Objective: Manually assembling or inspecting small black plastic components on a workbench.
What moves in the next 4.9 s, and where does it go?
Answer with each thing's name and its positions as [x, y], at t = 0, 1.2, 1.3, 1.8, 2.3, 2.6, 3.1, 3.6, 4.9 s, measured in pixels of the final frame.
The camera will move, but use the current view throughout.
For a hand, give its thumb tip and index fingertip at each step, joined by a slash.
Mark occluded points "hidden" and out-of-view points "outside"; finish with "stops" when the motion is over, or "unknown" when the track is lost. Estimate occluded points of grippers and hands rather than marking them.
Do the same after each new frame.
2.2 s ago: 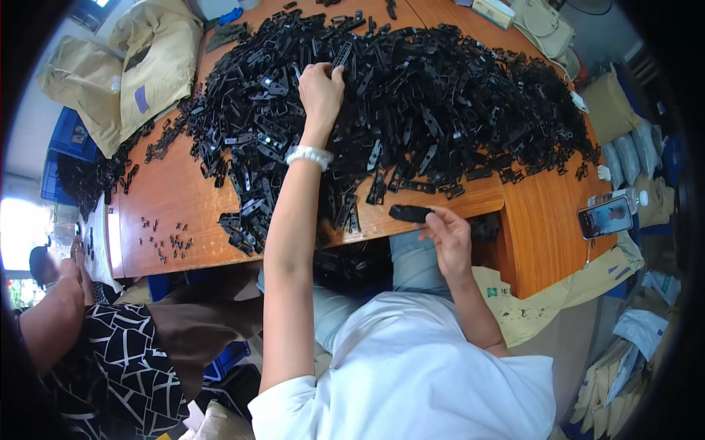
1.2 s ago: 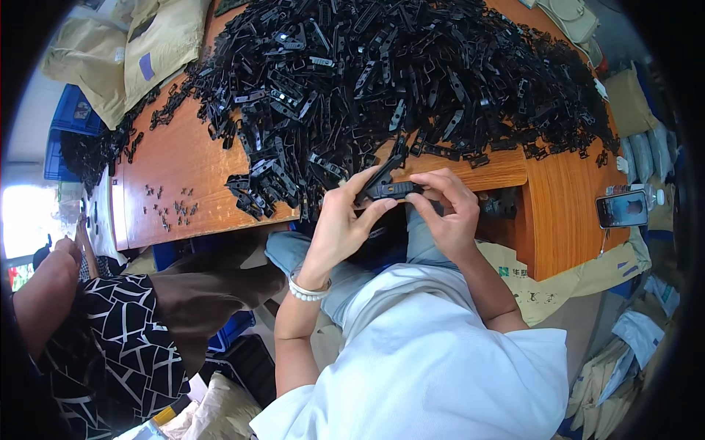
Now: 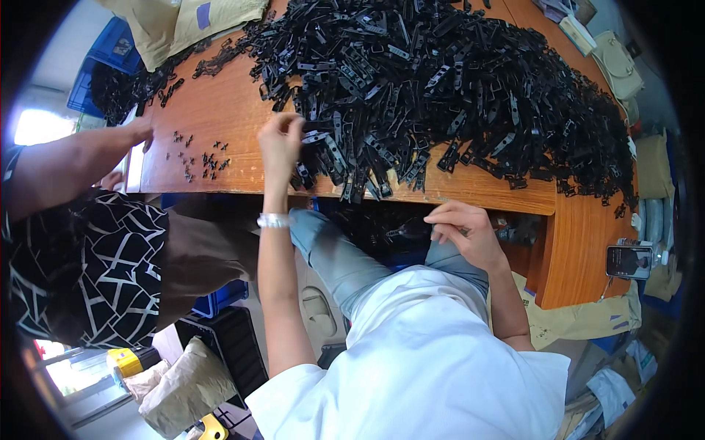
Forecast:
black plastic clip assembly: hidden [323, 119] [372, 151] [418, 185] [423, 190] [429, 194] [444, 208] [451, 216] [470, 190]
small black plastic buckle piece: hidden hidden hidden [461, 162] [463, 162] [487, 164] [457, 202] hidden hidden
left hand: [301, 117]/[303, 116] [321, 125]/[313, 102] [368, 160]/[367, 133] [419, 188]/[423, 178] [419, 187]/[429, 186] [416, 180]/[434, 191] [435, 185]/[446, 210] [447, 196]/[453, 219] [452, 166]/[458, 187]
right hand: [440, 226]/[427, 220] [469, 178]/[471, 167] [449, 171]/[459, 152] [459, 173]/[469, 156] [466, 161]/[469, 152] [483, 163]/[486, 156] [463, 194]/[457, 190] [462, 229]/[458, 218] [484, 197]/[483, 198]

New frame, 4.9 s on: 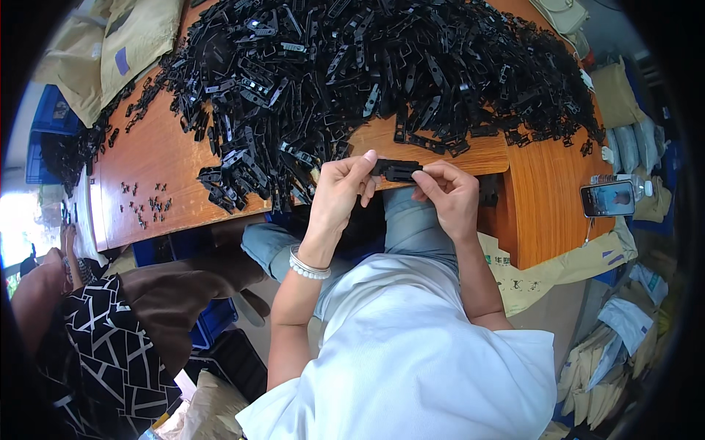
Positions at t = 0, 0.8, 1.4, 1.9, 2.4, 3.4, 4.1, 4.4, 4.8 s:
black plastic clip assembly: [399, 170] [408, 160] [406, 163] [396, 171] [397, 152] [379, 190] hidden hidden hidden
long black plastic clip piece: hidden hidden hidden [278, 10] [323, 117] [369, 171] hidden hidden hidden
left hand: [372, 151]/[386, 170] [392, 147]/[390, 162] [300, 45]/[298, 45] [282, 19]/[277, 25] [298, 105]/[328, 90] [373, 200]/[364, 164] [223, 144]/[225, 140] [193, 130]/[193, 128] [205, 122]/[202, 128]
right hand: [417, 174]/[417, 175] [426, 157]/[417, 146] [427, 165]/[419, 157] [415, 173]/[409, 161] [420, 153]/[409, 139] [394, 179]/[389, 154] [371, 221]/[357, 214] [388, 213]/[377, 209] [399, 214]/[393, 207]

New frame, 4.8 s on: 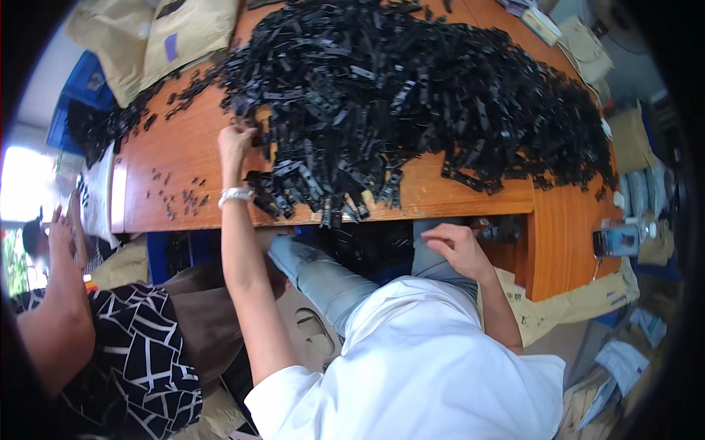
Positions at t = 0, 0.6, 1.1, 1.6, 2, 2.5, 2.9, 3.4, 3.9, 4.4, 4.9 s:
black plastic clip assembly: [249, 128] [374, 214] [416, 235] [425, 224] [436, 239] [508, 209] [472, 202] [463, 209] [446, 212] [454, 197] [446, 204]
small black plastic buckle piece: hidden [493, 189] [492, 193] [503, 196] [455, 222] hidden hidden hidden hidden hidden hidden
flat black plastic lever piece: hidden [466, 181] [466, 181] [466, 181] [466, 181] [469, 181] [455, 197] [450, 207] hidden hidden hidden
left hand: [255, 124]/[249, 130] [376, 229]/[375, 204] [413, 247]/[413, 225] [417, 214]/[431, 207] [427, 220]/[444, 234] [459, 189]/[463, 180] [457, 206]/[460, 201] [450, 212]/[456, 210] [460, 218]/[454, 222] [412, 79]/[413, 74] [415, 57]/[400, 54]
right hand: [435, 242]/[430, 235] [511, 193]/[512, 187] [489, 194]/[500, 186] [502, 199]/[503, 195] [450, 246]/[447, 235] [516, 213]/[509, 207] [487, 207]/[481, 204] [486, 209]/[477, 209] [459, 219]/[460, 213] [469, 204]/[465, 195] [460, 212]/[456, 201]

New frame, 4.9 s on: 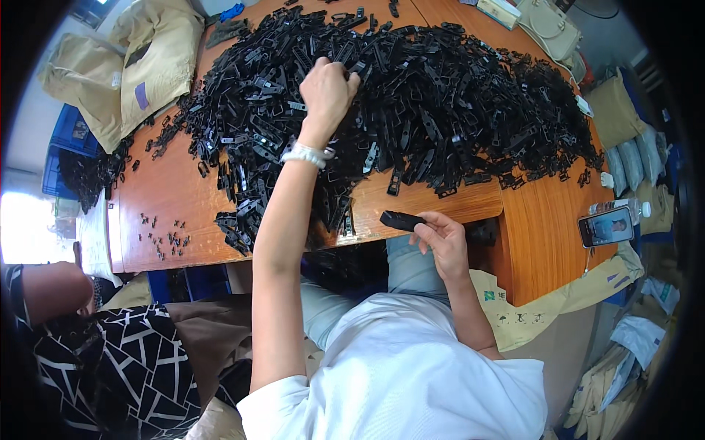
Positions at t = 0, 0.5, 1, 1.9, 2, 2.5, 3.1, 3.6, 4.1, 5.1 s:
black plastic clip assembly: [402, 221] [379, 239] [370, 235] hidden hidden hidden hidden hidden hidden hidden
long black plastic clip piece: [355, 69] [369, 211] [361, 221] hidden hidden hidden hidden hidden hidden hidden
black plastic clip assembly: hidden hidden hidden hidden [204, 167] [195, 163] [382, 226] [397, 239] [416, 229] [371, 228]
small black plastic buckle piece: hidden hidden hidden hidden hidden [449, 190] [436, 204] [408, 231] hidden hidden
flat black plastic lever piece: hidden hidden hidden hidden hidden hidden hidden hidden [337, 204] [358, 231]
left hand: [352, 75]/[338, 75] [373, 234]/[381, 218] [365, 241]/[365, 218] [212, 169]/[214, 168] [201, 167]/[200, 169] [200, 165]/[197, 168] [373, 222]/[386, 214] [390, 224]/[405, 237] [345, 214]/[341, 210] [383, 234]/[387, 231]
right hand: [416, 228]/[412, 216] [400, 235]/[394, 218] [384, 241]/[382, 225] [378, 258]/[370, 251] [385, 256]/[377, 249] [461, 194]/[462, 189] [444, 208]/[442, 204] [413, 243]/[409, 238] [423, 228]/[420, 230] [392, 228]/[395, 231]

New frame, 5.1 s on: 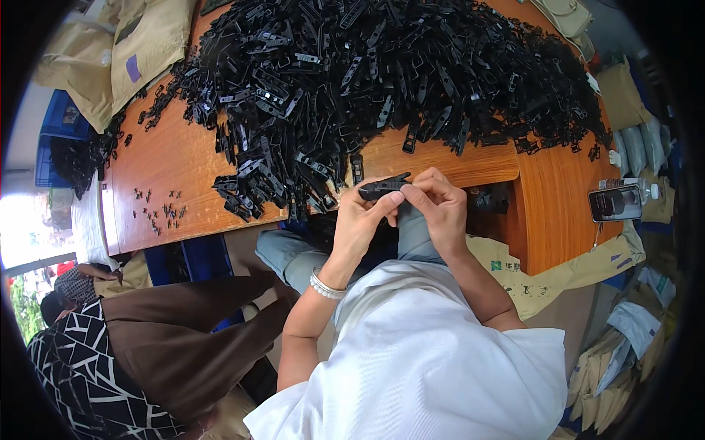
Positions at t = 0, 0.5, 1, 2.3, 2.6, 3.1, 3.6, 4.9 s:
black plastic clip assembly: [386, 187] [397, 186] [409, 183] [381, 191] [375, 200] [362, 225] hidden hidden
long black plastic clip piece: hidden hidden [288, 40] [374, 174] [365, 196] hidden hidden hidden
left hand: [400, 193]/[403, 190] [400, 192]/[401, 196] [299, 65]/[296, 60] [378, 197]/[373, 170] [375, 212]/[373, 186] [218, 136]/[220, 136] [211, 119]/[208, 125] [326, 161]/[315, 164]
right hand: [409, 187]/[411, 191] [418, 176]/[409, 172] [431, 172]/[418, 171] [399, 196]/[399, 169] [389, 204]/[385, 180] [387, 221]/[375, 215] [410, 213]/[403, 211] [403, 193]/[395, 191]

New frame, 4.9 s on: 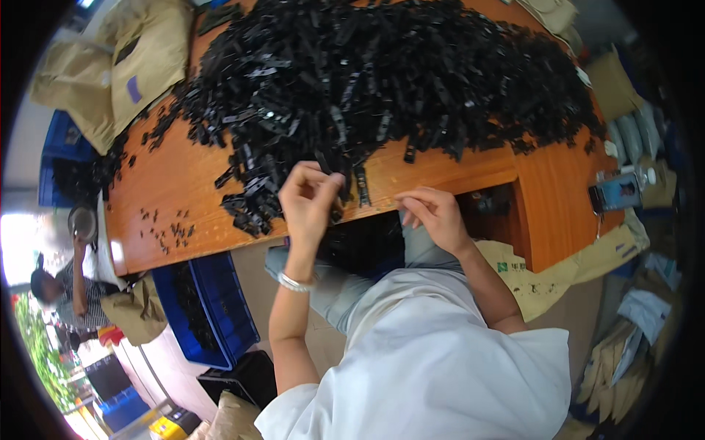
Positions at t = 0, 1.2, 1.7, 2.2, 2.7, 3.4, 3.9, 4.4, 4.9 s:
black plastic clip assembly: [325, 168] [406, 195] [419, 196] [405, 188] [414, 205] [428, 182] [374, 196] [378, 200] [368, 208]
small black plastic buckle piece: hidden [484, 169] [434, 180] [436, 175] [418, 191] hidden hidden hidden hidden
small black plastic buckle piece: hidden [471, 160] [417, 169] stops
flat black plastic lever piece: [225, 177] [225, 177] [225, 177] [225, 177] [225, 177] [225, 177] [359, 196] [360, 205] hidden
left hand: [333, 175]/[322, 178] [417, 201]/[415, 181] [426, 202]/[432, 183] [404, 185]/[408, 169] [402, 194]/[425, 190] [217, 183]/[214, 183] [342, 204]/[353, 187] [347, 196]/[367, 217] [370, 212]/[372, 217]
right hand: [409, 202]/[401, 201] [480, 172]/[491, 167] [433, 182]/[438, 173] [447, 180]/[442, 179] [430, 203]/[426, 192] [446, 185]/[436, 180] [397, 199]/[389, 192] [398, 202]/[397, 201] [384, 211]/[378, 194]

